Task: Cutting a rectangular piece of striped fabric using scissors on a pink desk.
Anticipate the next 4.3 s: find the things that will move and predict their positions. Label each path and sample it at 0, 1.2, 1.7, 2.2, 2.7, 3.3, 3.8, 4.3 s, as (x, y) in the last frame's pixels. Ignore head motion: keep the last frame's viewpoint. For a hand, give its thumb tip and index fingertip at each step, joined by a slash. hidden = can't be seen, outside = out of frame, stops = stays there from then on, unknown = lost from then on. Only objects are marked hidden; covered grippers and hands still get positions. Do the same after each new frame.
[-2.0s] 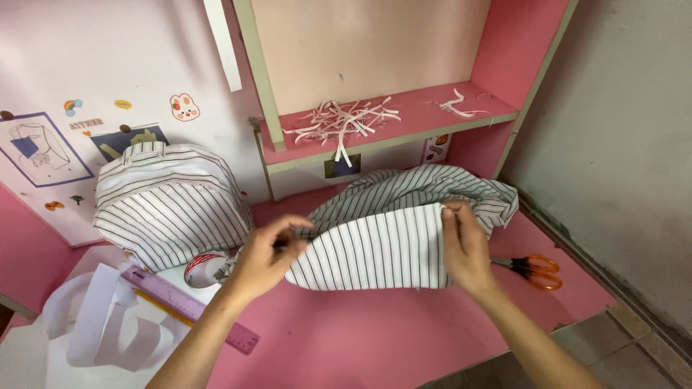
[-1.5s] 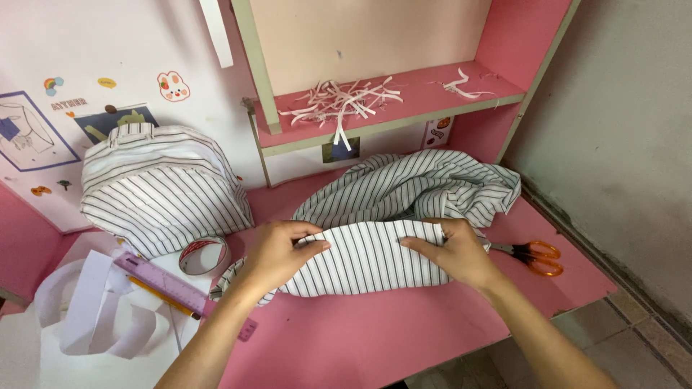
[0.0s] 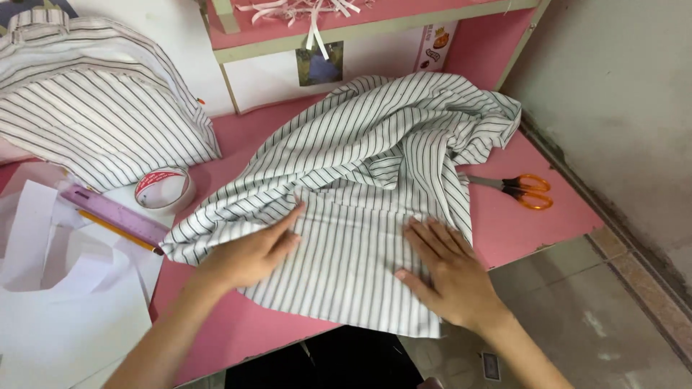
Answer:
white striped fabric: (357, 200) (352, 189) (338, 244) (328, 244) (323, 242) (326, 251) (322, 257) (323, 256)
orange-handled scissors: (510, 187) (524, 189) (547, 273) (427, 296) (440, 315) outside outside (425, 388)
left hand: (298, 237)/(300, 203) (358, 318)/(355, 321) outside (342, 365)/(380, 346) (338, 346)/(353, 339) (347, 342)/(358, 330) (348, 344)/(365, 340) (352, 347)/(372, 356)
right hand: (400, 276)/(406, 227) (540, 203)/(525, 179) (546, 294)/(544, 257) (427, 328)/(417, 265) (454, 336)/(436, 293) outside/(431, 388) outside/(411, 381) outside/(405, 387)

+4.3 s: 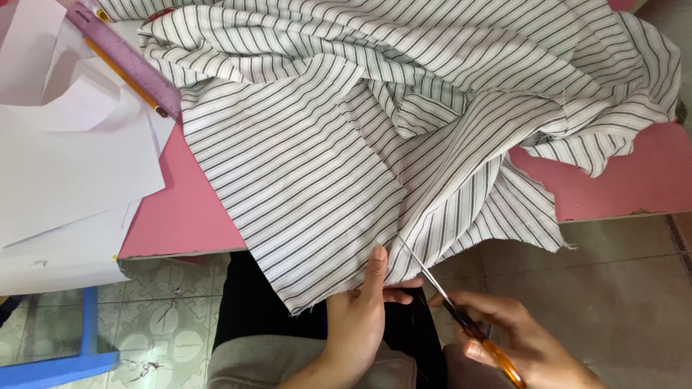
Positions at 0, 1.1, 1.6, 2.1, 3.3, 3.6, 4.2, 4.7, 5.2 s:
orange-handled scissors: (458, 314) (454, 309) (454, 329) (455, 328) (434, 320) (436, 324) (427, 321) (427, 330) (476, 370)
left hand: (383, 251)/(401, 267) (405, 259)/(405, 260) (409, 263)/(410, 266) (408, 270)/(416, 284) (399, 274)/(407, 287) (399, 275)/(408, 292) (396, 277)/(398, 290) (373, 281)/(363, 258) (371, 268)/(385, 286)
right hand: (461, 347)/(430, 308) (453, 340)/(433, 319) (466, 361)/(428, 335) (460, 353)/(440, 342) (441, 347)/(415, 338) (441, 350)/(429, 345) (411, 342)/(420, 343) (414, 352)/(414, 347) outside/(463, 354)

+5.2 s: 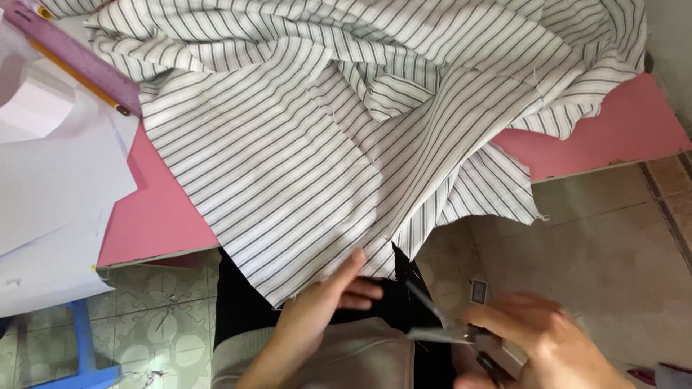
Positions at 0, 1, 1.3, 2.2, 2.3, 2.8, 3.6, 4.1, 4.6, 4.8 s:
white striped fabric: (348, 117) (351, 137) stops
orange-handled scissors: (474, 337) (446, 322) (444, 320) (471, 313) (466, 314) (452, 320) (443, 318) (449, 316) (434, 318) (430, 317)
left hand: (361, 251)/(378, 267) (407, 313)/(410, 312) (402, 307)/(406, 312) (382, 301)/(384, 308) (380, 300)/(386, 316) (410, 320)/(415, 317) (400, 305)/(400, 330) (401, 305)/(401, 327) (392, 303)/(385, 324) (377, 300)/(379, 318)
right hand: (453, 382)/(460, 323) (460, 308)/(457, 296) (464, 310)/(458, 296) (475, 314)/(488, 288) (495, 321)/(485, 288) (439, 326)/(472, 294) (454, 317)/(460, 291) (466, 317)/(465, 288) (445, 319)/(448, 291) (429, 317)/(447, 294)

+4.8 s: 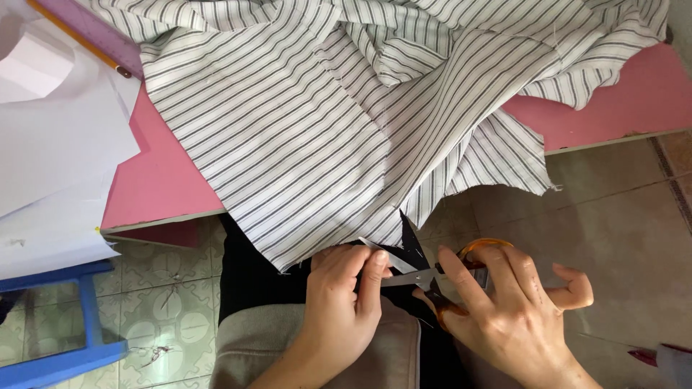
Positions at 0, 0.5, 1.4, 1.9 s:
orange-handled scissors: (431, 278) (448, 271) (432, 285) (489, 286)
left hand: (379, 256)/(380, 276) (380, 257)/(382, 258) (379, 254)/(374, 273) (359, 258)/(362, 250)
right hand: (430, 278)/(449, 255) (437, 277)/(469, 248) (431, 291)/(448, 267) (491, 294)/(505, 276)

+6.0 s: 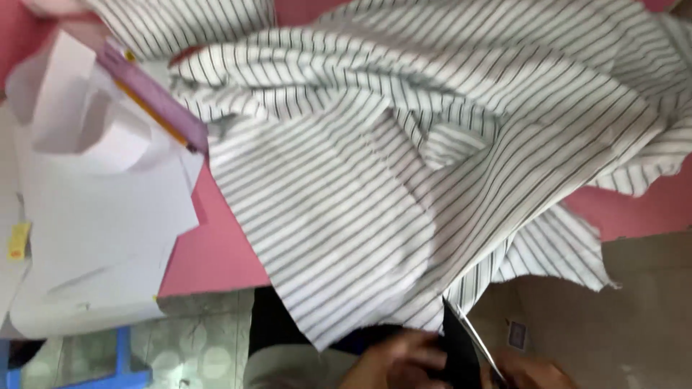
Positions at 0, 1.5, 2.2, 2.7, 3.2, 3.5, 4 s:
white striped fabric: (416, 151) (402, 168) (388, 167) (381, 167) (378, 167) (378, 167) (394, 164)
orange-handled scissors: (489, 362) (463, 337) (444, 316) (438, 314) (432, 307) (428, 299) (415, 288)
left hand: (434, 361)/(441, 330) (359, 277)/(392, 296) (377, 235)/(417, 255) (370, 235)/(422, 258) (376, 234)/(440, 265) (378, 242)/(445, 271) (375, 279)/(426, 298)
right hand: (482, 365)/outside (449, 362)/(469, 373) (430, 336)/(457, 353) (417, 331)/(454, 357) (402, 318)/(443, 348) (404, 314)/(443, 346) (383, 294)/(425, 328)

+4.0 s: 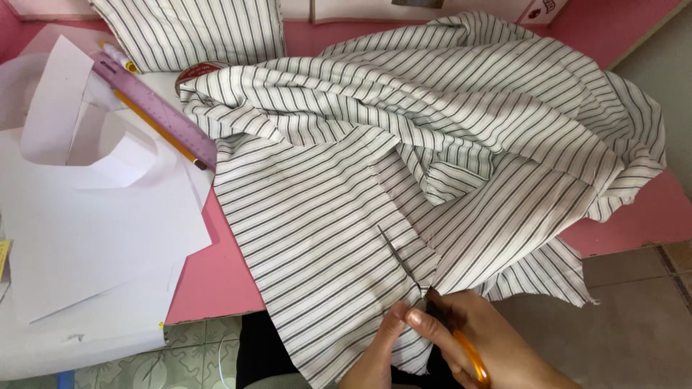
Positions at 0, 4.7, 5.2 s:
orange-handled scissors: (432, 307) (394, 207) (382, 157)
right hand: (402, 315)/(445, 347) (362, 224)/(426, 233) (374, 119)/(362, 159)

